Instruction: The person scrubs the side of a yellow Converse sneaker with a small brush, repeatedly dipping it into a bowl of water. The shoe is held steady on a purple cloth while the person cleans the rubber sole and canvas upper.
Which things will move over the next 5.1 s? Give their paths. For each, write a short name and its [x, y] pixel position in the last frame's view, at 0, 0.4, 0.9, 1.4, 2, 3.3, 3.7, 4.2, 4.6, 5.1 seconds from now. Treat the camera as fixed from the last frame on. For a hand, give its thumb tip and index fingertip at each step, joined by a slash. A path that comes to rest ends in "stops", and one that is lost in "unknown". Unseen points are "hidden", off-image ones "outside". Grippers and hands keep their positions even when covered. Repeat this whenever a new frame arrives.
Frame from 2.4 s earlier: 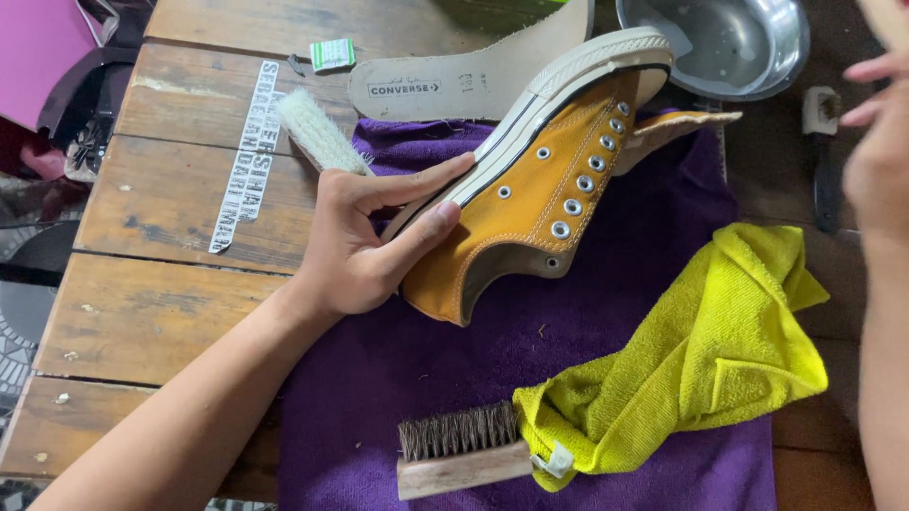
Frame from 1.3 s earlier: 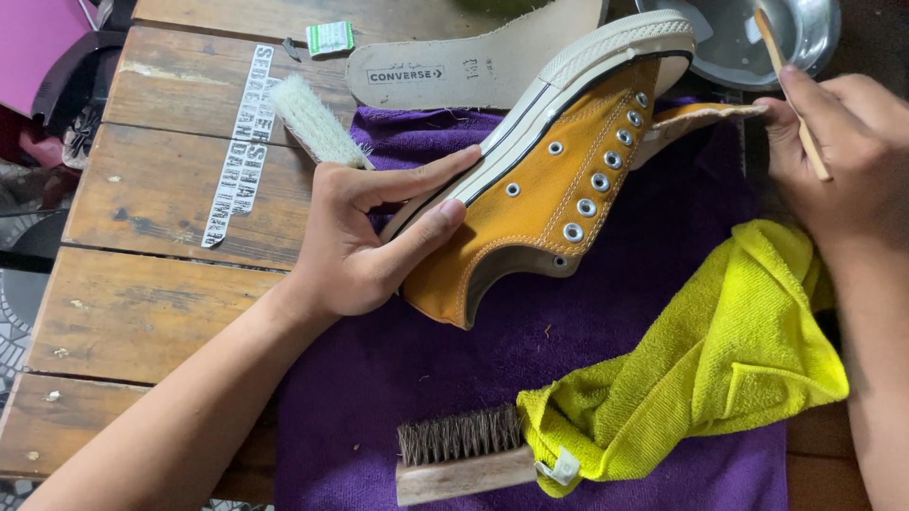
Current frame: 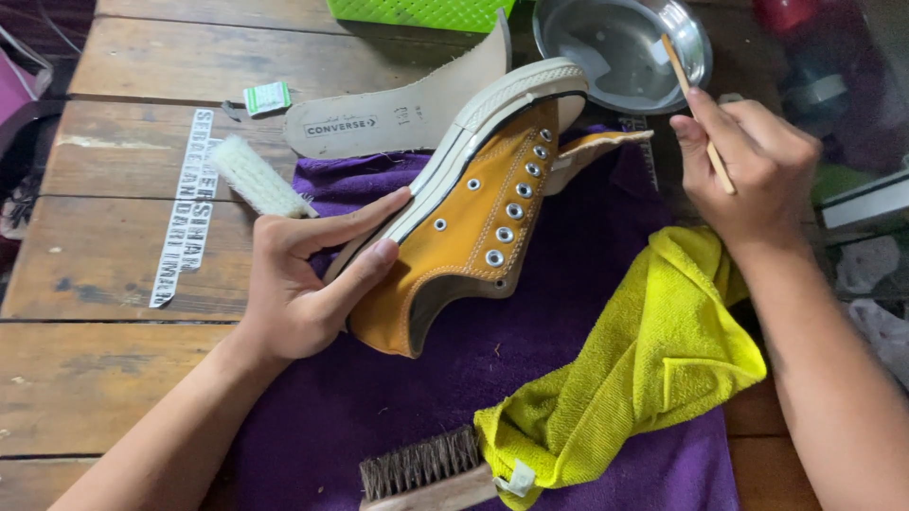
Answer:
bamboo toothbrush: [697, 114] [699, 111] [700, 110] [698, 114] [703, 111] [706, 106] [692, 117] [717, 110] [651, 208] [525, 394]
right hand: [680, 115]/[690, 95] [686, 109]/[693, 92] [686, 107]/[693, 88] [685, 107]/[688, 95] [693, 109]/[696, 92] [703, 114]/[704, 91] [695, 116]/[692, 99] [725, 100]/[711, 97] unknown

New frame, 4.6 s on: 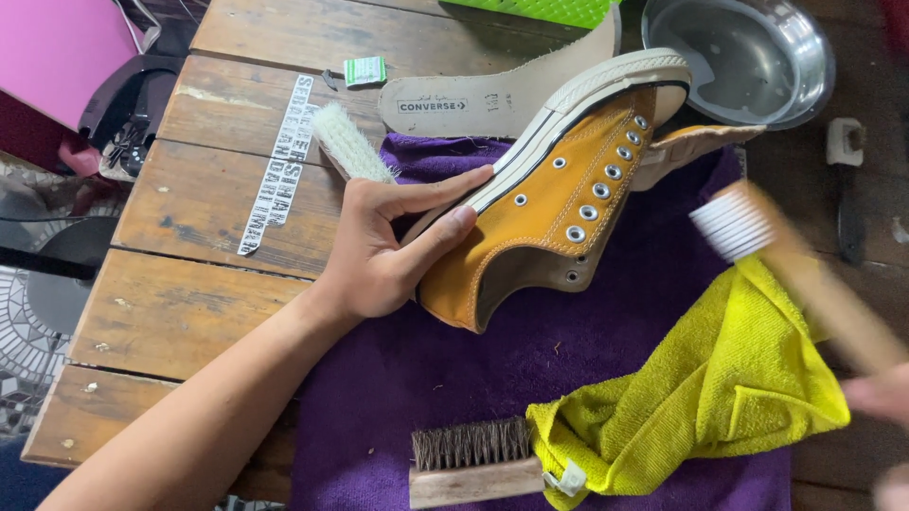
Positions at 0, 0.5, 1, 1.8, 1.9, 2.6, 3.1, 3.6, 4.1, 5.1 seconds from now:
yellow Converse sneaker: [544, 190] [544, 189] [555, 204] [557, 202] [556, 206] [556, 206] [558, 210] [559, 210] [549, 203] [560, 217]
bamboo toothbrush: [748, 222] [595, 389] [530, 363] [510, 339] [511, 341] [511, 330] [514, 357] [512, 376] [514, 347] [512, 361]
left hand: [470, 211]/[487, 170] [466, 214]/[486, 175] [475, 230]/[493, 184] [480, 235]/[496, 190] [479, 235]/[495, 190] [478, 233]/[493, 190] [478, 237]/[494, 192] [481, 237]/[496, 192] [475, 232]/[491, 189] [482, 243]/[497, 194]

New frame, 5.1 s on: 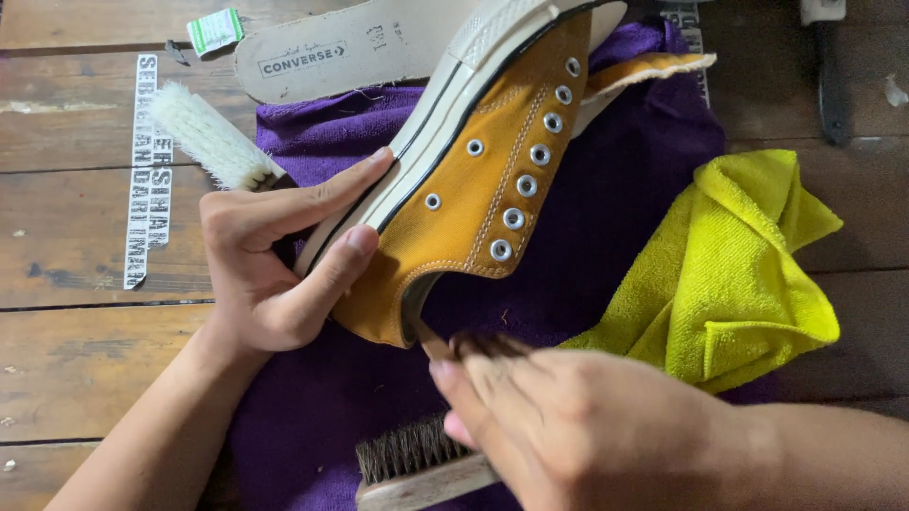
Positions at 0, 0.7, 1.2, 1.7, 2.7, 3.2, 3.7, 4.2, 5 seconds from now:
bamboo toothbrush: [440, 355] [465, 321] [446, 334] [447, 379] [439, 320] [451, 356] [449, 373] [439, 318] [452, 310]
right hand: [447, 409]/[436, 352] [463, 411]/[461, 347] [442, 413]/[444, 356] [440, 444]/[441, 376] [438, 401]/[435, 341] [442, 422]/[445, 362] [448, 438]/[446, 378] [435, 412]/[438, 343] [448, 390]/[451, 327]

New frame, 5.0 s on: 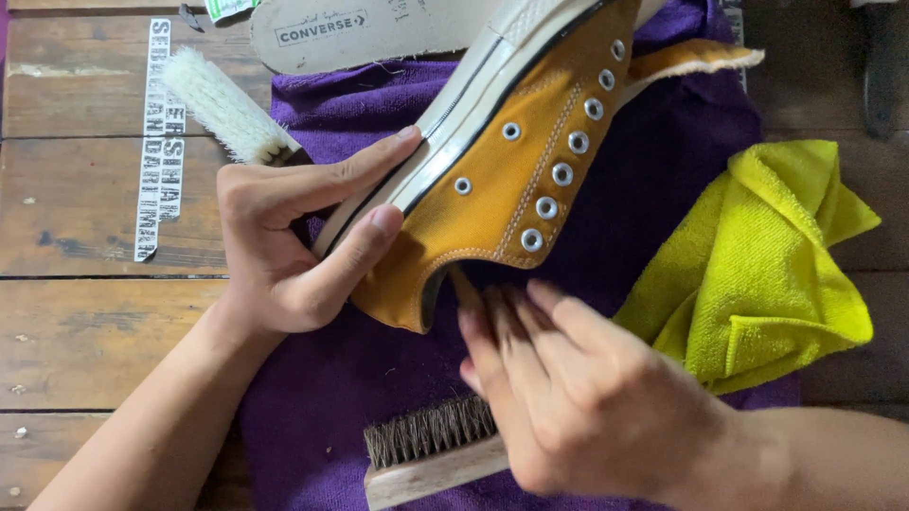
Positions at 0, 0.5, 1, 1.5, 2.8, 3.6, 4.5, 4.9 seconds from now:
bamboo toothbrush: [470, 301] [469, 361] [475, 365] [501, 281] [523, 277] hidden [500, 300] [486, 302]
right hand: [464, 382]/[469, 319] [459, 427]/[464, 353] [464, 438]/[473, 368] [481, 372]/[495, 308] [491, 354]/[516, 289] [509, 307]/[537, 263] [479, 374]/[502, 296] [469, 390]/[485, 318]

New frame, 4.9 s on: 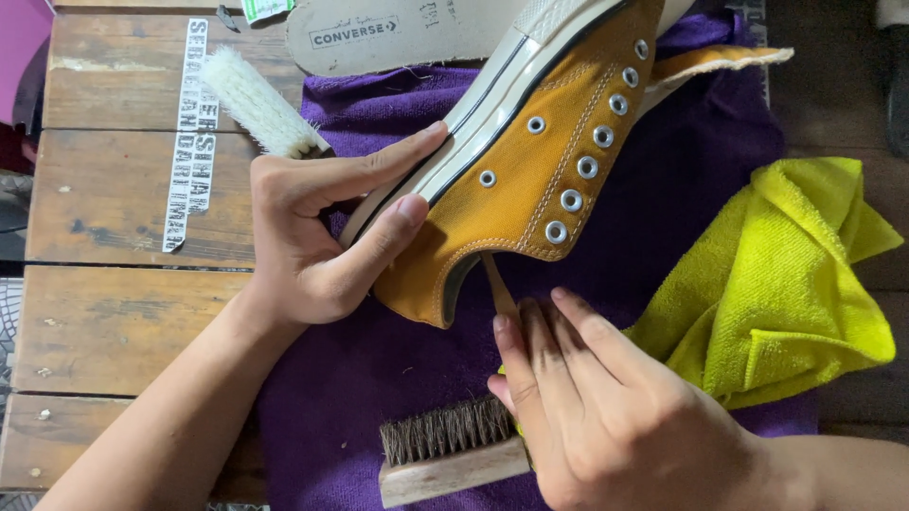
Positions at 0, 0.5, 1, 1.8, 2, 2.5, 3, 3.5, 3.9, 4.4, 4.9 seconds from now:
bamboo toothbrush: [504, 301] [671, 342] [670, 246] [634, 223] [614, 226] [590, 271] [597, 254] [567, 313] [568, 322] [581, 290] [572, 321]
right hand: [485, 387]/[504, 317] [620, 333]/[562, 284] [667, 276]/[612, 232] [651, 224]/[648, 260] [619, 255]/[591, 231] [583, 281]/[562, 259] [595, 282]/[578, 263] [591, 331]/[580, 311] [586, 332]/[593, 324] [600, 306]/[626, 320] [595, 337]/[615, 339]

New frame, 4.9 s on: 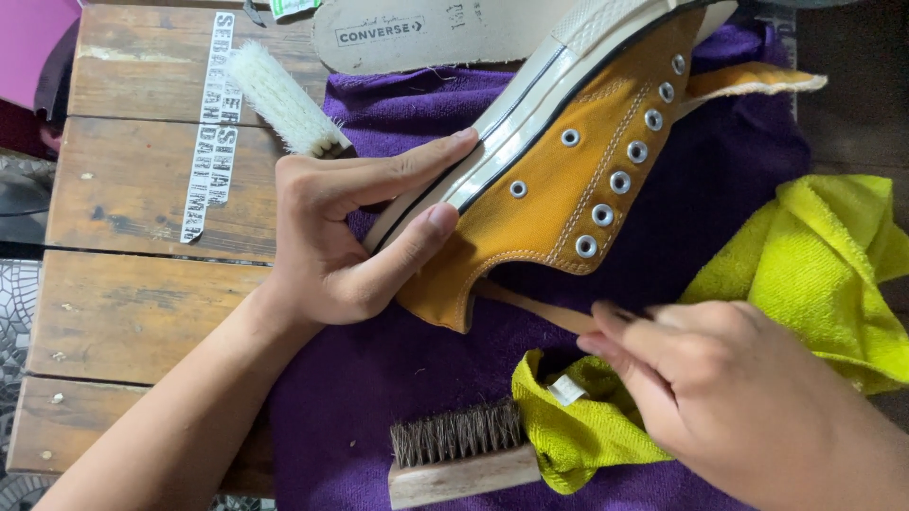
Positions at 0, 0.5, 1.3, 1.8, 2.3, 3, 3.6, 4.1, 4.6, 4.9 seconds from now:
yellow Converse sneaker: [552, 160] [550, 155] [549, 159] [544, 152] [504, 146] [508, 155] stops
bamboo toothbrush: [585, 325] [628, 265] [587, 322] [631, 334] outside outside outside outside outside outside
left hand: [449, 204]/[466, 136] [445, 201]/[465, 134] [445, 203]/[464, 135] [439, 200]/[459, 134] [397, 185]/[418, 129] [403, 192]/[422, 132] stops
right hand: [608, 341]/[628, 344] [636, 280]/[639, 271] [605, 343]/[605, 332] [647, 360]/[635, 335] outside [875, 16]/[880, 11] [884, 19]/[871, 14] [882, 18]/[870, 15] [880, 24]/[875, 25] outside

